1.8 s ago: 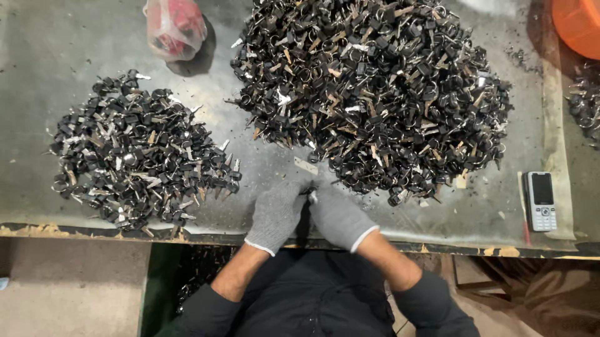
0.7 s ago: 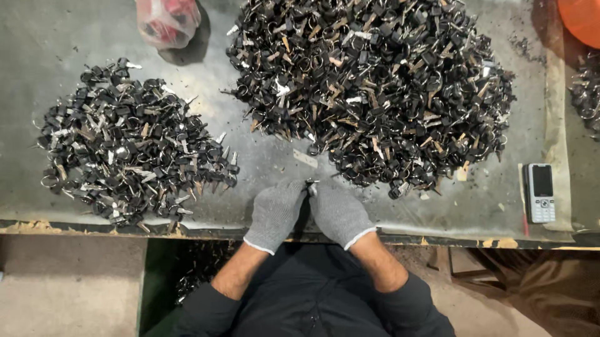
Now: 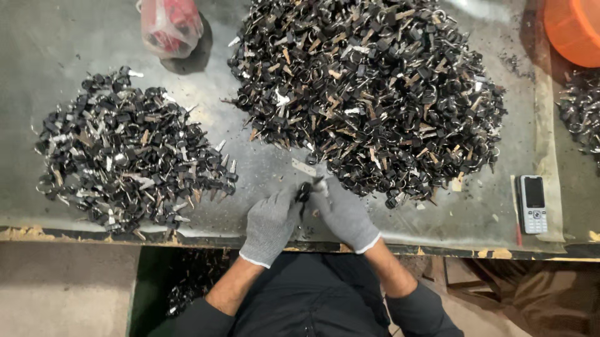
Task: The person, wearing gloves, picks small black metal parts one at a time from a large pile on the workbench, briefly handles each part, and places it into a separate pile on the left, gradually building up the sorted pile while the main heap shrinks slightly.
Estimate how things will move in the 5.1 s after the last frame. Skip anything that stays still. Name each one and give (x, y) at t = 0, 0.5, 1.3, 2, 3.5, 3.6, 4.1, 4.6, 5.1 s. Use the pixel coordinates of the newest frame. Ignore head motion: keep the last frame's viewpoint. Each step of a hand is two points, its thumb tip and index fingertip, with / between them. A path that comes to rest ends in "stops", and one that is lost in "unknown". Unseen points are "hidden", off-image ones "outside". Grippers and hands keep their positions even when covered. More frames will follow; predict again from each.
black-headed keys on a ring: (304, 194) (306, 198) (304, 196) (235, 172) stops
small metal trimming blade: (320, 185) (308, 208) (310, 201) (339, 204) (317, 198) (314, 200) (311, 201) (307, 202) (316, 191)
left hand: (297, 205)/(294, 189) (296, 210)/(291, 210) (297, 209)/(297, 204) (303, 179)/(303, 163) (294, 206)/(298, 193) (293, 208)/(298, 195) (292, 207)/(301, 189) (291, 209)/(292, 200) (296, 209)/(292, 207)
right hand: (310, 199)/(317, 188) (309, 218)/(317, 214) (314, 209)/(321, 173) (323, 206)/(334, 194) (312, 205)/(315, 198) (316, 207)/(322, 193) (314, 211)/(319, 186) (308, 214)/(315, 194) (311, 205)/(314, 195)

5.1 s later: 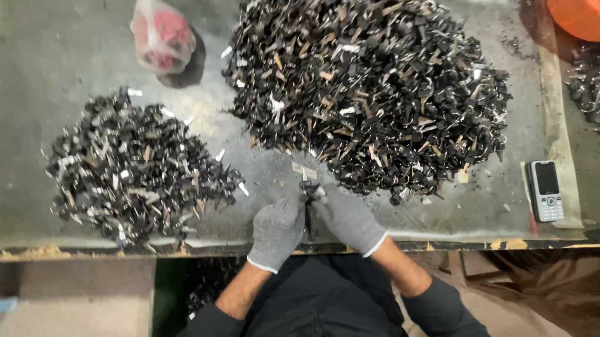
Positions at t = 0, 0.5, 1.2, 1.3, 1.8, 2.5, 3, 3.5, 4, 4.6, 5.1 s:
black-headed keys on a ring: hidden hidden (288, 196) (283, 190) (318, 200) (309, 191) (307, 194) stops
small metal trimming blade: (319, 193) (314, 209) (324, 211) (322, 206) (324, 217) (311, 205) (310, 204) (310, 203) (309, 202) (314, 205) (313, 206)
left hand: (301, 212)/(297, 210) (304, 215)/(301, 213) (273, 206)/(261, 186) (294, 214)/(286, 196) (309, 212)/(301, 189) (301, 209)/(297, 202) (300, 209)/(298, 199) (303, 211)/(299, 199) (299, 208)/(298, 193) (301, 209)/(300, 202) (301, 211)/(301, 206)
right hand: (314, 207)/(318, 196) (317, 217)/(320, 198) (325, 222)/(333, 204) (321, 218)/(330, 204) (321, 227)/(330, 215) (322, 209)/(324, 198) (322, 211)/(320, 199) (326, 209)/(327, 194) (317, 215)/(323, 192) (316, 213)/(321, 200) (323, 214)/(325, 205)

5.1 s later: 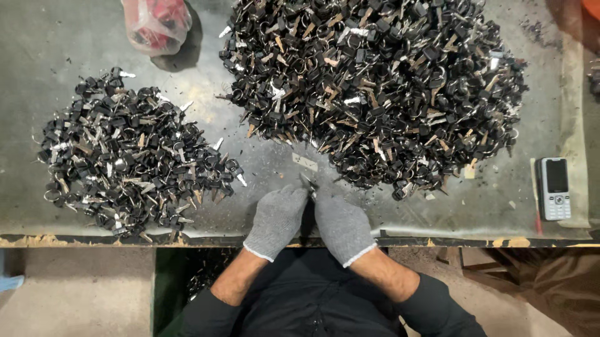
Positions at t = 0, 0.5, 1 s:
right hand: (324, 203)/(327, 194) (318, 203)/(322, 169) (320, 205)/(327, 179)

